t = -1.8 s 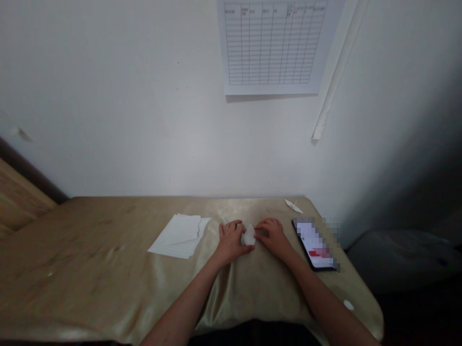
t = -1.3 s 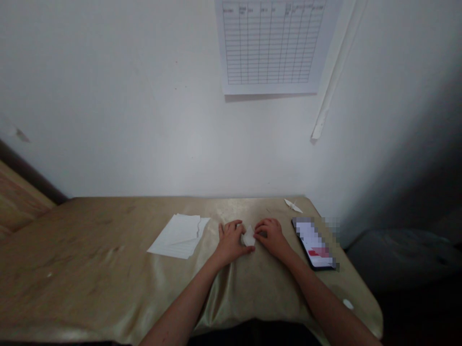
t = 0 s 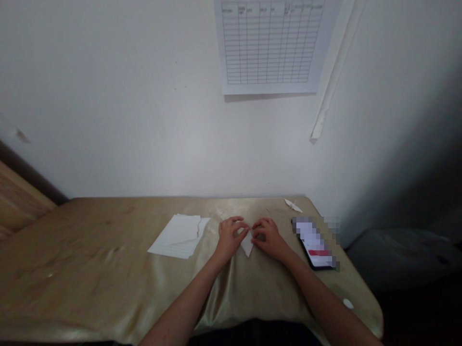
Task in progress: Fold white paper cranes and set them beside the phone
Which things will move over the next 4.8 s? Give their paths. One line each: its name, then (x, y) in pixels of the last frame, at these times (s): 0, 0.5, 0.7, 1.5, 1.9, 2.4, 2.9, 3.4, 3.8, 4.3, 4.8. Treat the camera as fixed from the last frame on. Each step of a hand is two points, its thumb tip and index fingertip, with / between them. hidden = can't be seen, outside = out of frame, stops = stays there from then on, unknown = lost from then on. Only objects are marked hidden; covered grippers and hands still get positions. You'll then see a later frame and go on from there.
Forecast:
partly folded white paper crane: (248, 242) (248, 242) (248, 242) (247, 239) (249, 241) (248, 239) (247, 242) (247, 240) (252, 234) stops
right hand: (253, 240)/(253, 241) (252, 237)/(251, 237) (252, 236)/(251, 237) (254, 238)/(252, 238) (253, 235)/(252, 234) (254, 236)/(253, 235) (252, 237)/(251, 238) (253, 236)/(251, 236) (260, 230)/(258, 231) (258, 232)/(256, 232) (256, 234)/(255, 235)

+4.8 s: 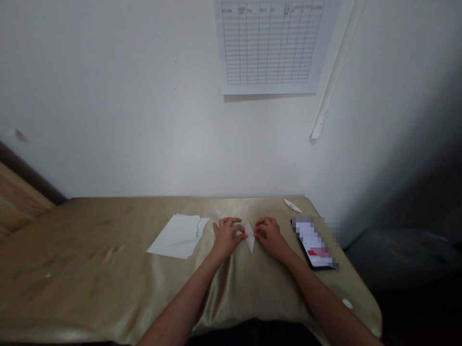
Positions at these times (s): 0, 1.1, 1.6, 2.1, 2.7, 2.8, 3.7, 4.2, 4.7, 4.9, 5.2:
left hand: (245, 236)/(245, 234) (247, 236)/(244, 232) (243, 235)/(243, 234) (241, 233)/(241, 230) (237, 229)/(239, 229) (236, 230)/(238, 230) (237, 234)/(237, 232) (233, 226)/(236, 222) (248, 240)/(254, 229) (249, 239)/(254, 229) (253, 238)/(256, 226)
right hand: (256, 234)/(254, 235) (247, 244)/(254, 235) (250, 248)/(254, 231) (254, 241)/(249, 239) (258, 240)/(247, 235) (258, 238)/(247, 235) (253, 239)/(251, 239) (255, 235)/(254, 235) (257, 233)/(257, 234) stops

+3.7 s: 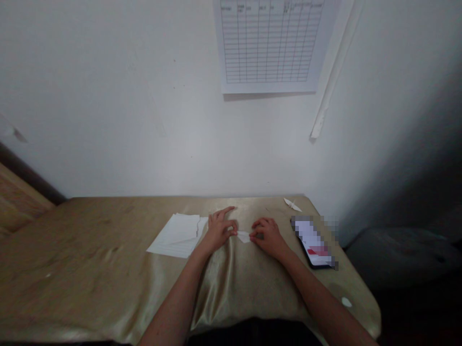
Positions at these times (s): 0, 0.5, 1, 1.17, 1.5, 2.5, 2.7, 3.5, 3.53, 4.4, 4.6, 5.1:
partly folded white paper crane: (244, 236) (248, 230) (252, 233) (253, 231) (254, 232) (251, 231) (250, 230) (248, 228) stops
left hand: (236, 233)/(236, 232) (233, 225)/(235, 222) (248, 239)/(254, 228) (249, 238)/(253, 228) (253, 238)/(255, 225) (253, 236)/(248, 222) (252, 237)/(246, 222) (250, 236)/(243, 220) (250, 236)/(243, 220) unknown
right hand: (253, 238)/(250, 238) (255, 234)/(254, 235) (257, 232)/(256, 233) (258, 232)/(258, 232) (258, 232)/(259, 233) (258, 231)/(259, 234) (259, 231)/(259, 233) (257, 231)/(253, 227) stops

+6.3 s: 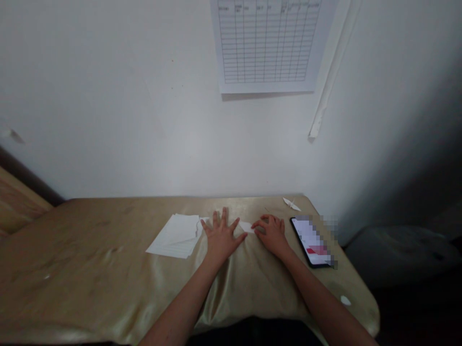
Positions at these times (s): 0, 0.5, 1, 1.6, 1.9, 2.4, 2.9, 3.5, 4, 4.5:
partly folded white paper crane: (246, 228) (245, 226) (247, 228) (246, 229) (246, 229) (247, 229) (247, 229) (247, 229) (247, 228) (257, 223)
left hand: (246, 234)/(239, 219) (249, 235)/(251, 224) (244, 231)/(244, 220) (234, 226)/(236, 223) (234, 225)/(236, 223) (234, 225)/(236, 223) (235, 224)/(237, 223) (236, 225)/(237, 225) (237, 224)/(237, 224) (238, 222)/(237, 217)

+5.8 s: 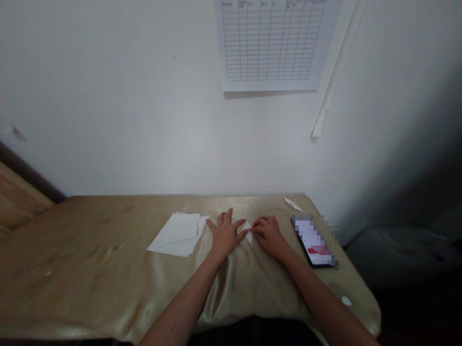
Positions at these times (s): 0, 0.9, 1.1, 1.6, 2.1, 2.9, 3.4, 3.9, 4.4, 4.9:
left hand: (247, 231)/(245, 221) (248, 232)/(247, 221) (248, 232)/(247, 218) (247, 232)/(244, 215) (244, 235)/(246, 231) (245, 231)/(243, 231) (243, 234)/(245, 230) (243, 235)/(245, 229) (245, 238)/(247, 238) (246, 240)/(246, 240)

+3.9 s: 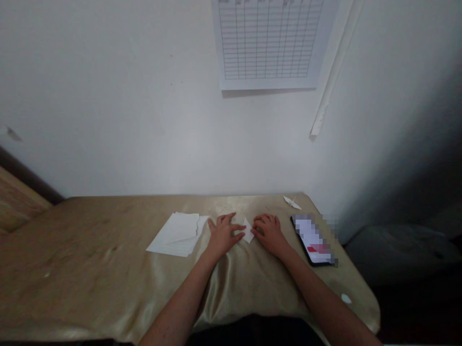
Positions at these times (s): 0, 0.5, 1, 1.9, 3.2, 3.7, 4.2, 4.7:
left hand: (243, 235)/(245, 229) (245, 237)/(246, 237) (246, 240)/(246, 239) (246, 238)/(247, 238) (246, 234)/(248, 234) (245, 231)/(247, 234) stops
right hand: (253, 230)/(252, 230) (255, 236)/(250, 239) (255, 237)/(251, 240) (252, 239)/(250, 241) (253, 232)/(249, 232) (253, 230)/(251, 231) (251, 227)/(252, 229) (252, 228)/(253, 227)

